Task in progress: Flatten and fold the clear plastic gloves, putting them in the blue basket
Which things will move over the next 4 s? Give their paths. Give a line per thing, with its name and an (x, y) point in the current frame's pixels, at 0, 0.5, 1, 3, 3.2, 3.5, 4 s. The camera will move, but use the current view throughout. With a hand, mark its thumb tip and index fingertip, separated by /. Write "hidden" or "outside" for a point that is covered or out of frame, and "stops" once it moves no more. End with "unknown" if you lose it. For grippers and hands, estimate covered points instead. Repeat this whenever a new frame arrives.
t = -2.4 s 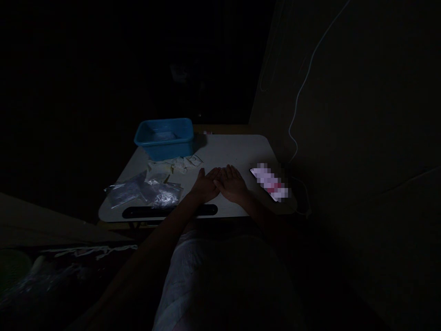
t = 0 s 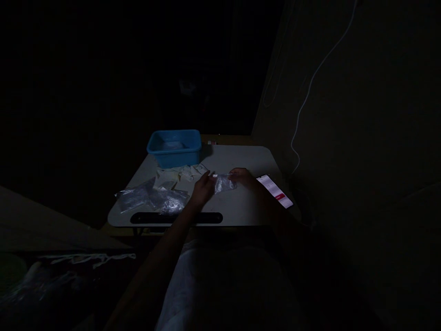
folded clear plastic glove: (223, 183) (222, 182) (221, 180) (164, 147) (161, 144) (171, 144) (171, 144)

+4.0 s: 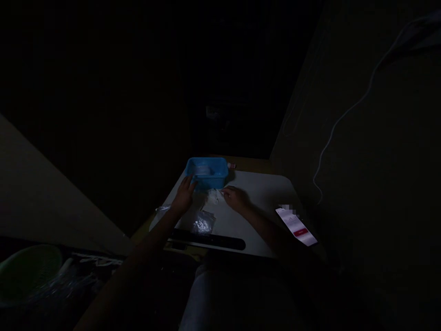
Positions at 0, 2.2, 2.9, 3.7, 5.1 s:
clear plastic glove: (202, 222) (242, 215) (255, 221) (251, 218) (260, 220)
left hand: (187, 195)/(198, 181) (232, 210)/(230, 211) (241, 240)/(244, 238) (233, 224)/(231, 223) (256, 234)/(258, 227)
right hand: (225, 193)/(219, 192) (253, 209)/(255, 210) (265, 206)/(265, 209) (266, 212)/(270, 212) (259, 239)/(256, 237)

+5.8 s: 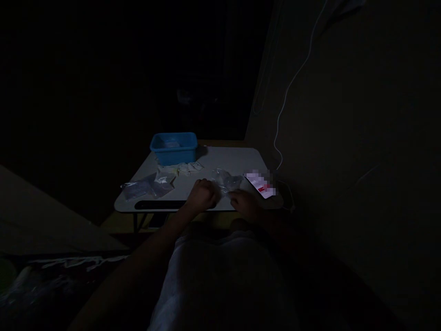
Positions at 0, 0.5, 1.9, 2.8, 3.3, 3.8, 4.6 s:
left hand: (216, 194)/(213, 193) (219, 202)/(215, 190) (215, 197)/(211, 180) (208, 192)/(203, 181) (217, 189)/(216, 180) (220, 197)/(214, 181) (221, 196)/(215, 181)
right hand: (232, 200)/(227, 198) (237, 197)/(234, 197) (224, 186)/(220, 183) (233, 181)/(231, 182) (231, 179)/(228, 180) (231, 169)/(232, 162) (210, 173)/(213, 176)

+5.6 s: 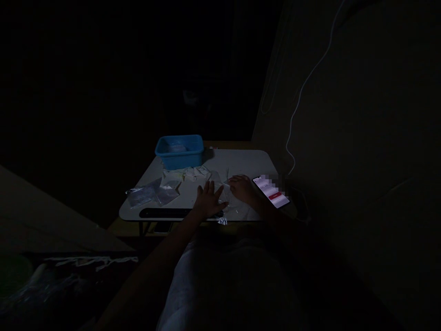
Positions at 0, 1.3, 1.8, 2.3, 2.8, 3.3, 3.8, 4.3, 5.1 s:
clear plastic glove: (229, 195) (230, 196) (231, 195) (231, 195) (231, 194) (231, 194) (231, 193) (230, 195) (220, 188)
left hand: (227, 204)/(222, 186) (227, 203)/(222, 187) (227, 203)/(223, 187) (227, 203)/(223, 187) (227, 203)/(223, 187) (227, 203)/(224, 187) (227, 204)/(223, 188) (225, 199)/(221, 184) (202, 183)/(197, 178)
right hand: (232, 186)/(227, 185) (227, 182)/(227, 183) (225, 178)/(224, 171) unknown

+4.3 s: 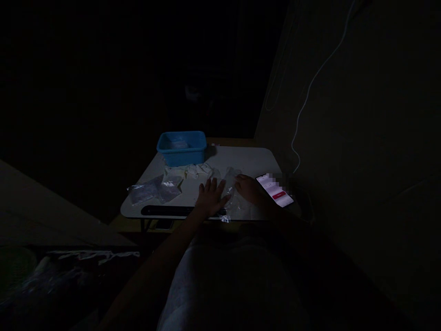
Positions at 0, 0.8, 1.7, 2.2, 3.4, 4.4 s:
clear plastic glove: (232, 193) (222, 186) (224, 187) (226, 186) (220, 180) (221, 181)
left hand: (227, 197)/(223, 182) (205, 181)/(199, 175) (206, 185)/(208, 178) (215, 190)/(214, 176) (216, 192)/(214, 185) (215, 190)/(215, 190)
right hand: (237, 183)/(233, 180) (235, 186)/(232, 178) (242, 185)/(235, 185) (241, 186)/(235, 185) (225, 179)/(222, 180) (230, 178)/(226, 181)

